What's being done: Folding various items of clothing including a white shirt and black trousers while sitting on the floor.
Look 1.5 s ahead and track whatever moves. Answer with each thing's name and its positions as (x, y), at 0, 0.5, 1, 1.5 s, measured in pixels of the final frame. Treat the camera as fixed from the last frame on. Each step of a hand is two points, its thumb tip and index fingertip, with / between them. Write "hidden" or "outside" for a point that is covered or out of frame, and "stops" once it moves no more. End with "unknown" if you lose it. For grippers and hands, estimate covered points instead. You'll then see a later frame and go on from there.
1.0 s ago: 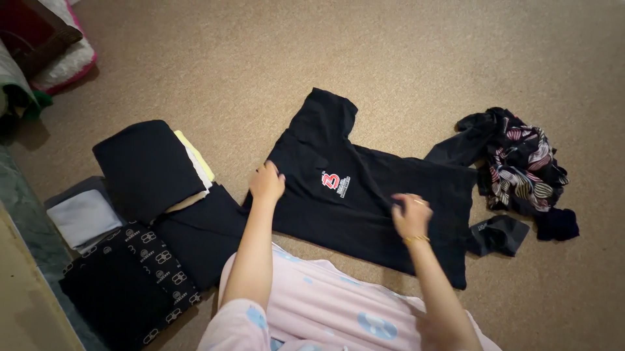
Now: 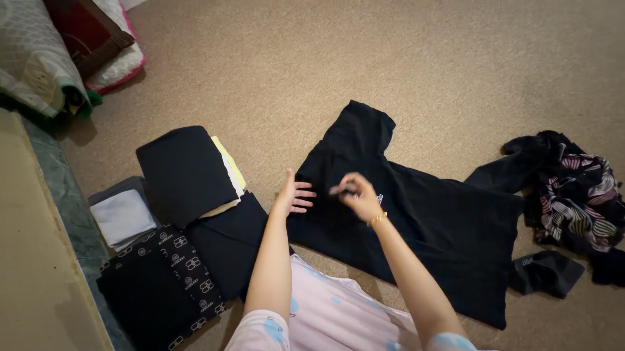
black T-shirt with red and white logo: (395, 219) (396, 209) (390, 211) (388, 207)
left hand: (291, 168)/(311, 186) (303, 183)/(297, 187) (296, 172)/(286, 171) (342, 222)/(350, 191)
right hand: (342, 198)/(342, 184) (351, 220)/(352, 218) (354, 200)/(351, 203) (440, 263)/(442, 241)

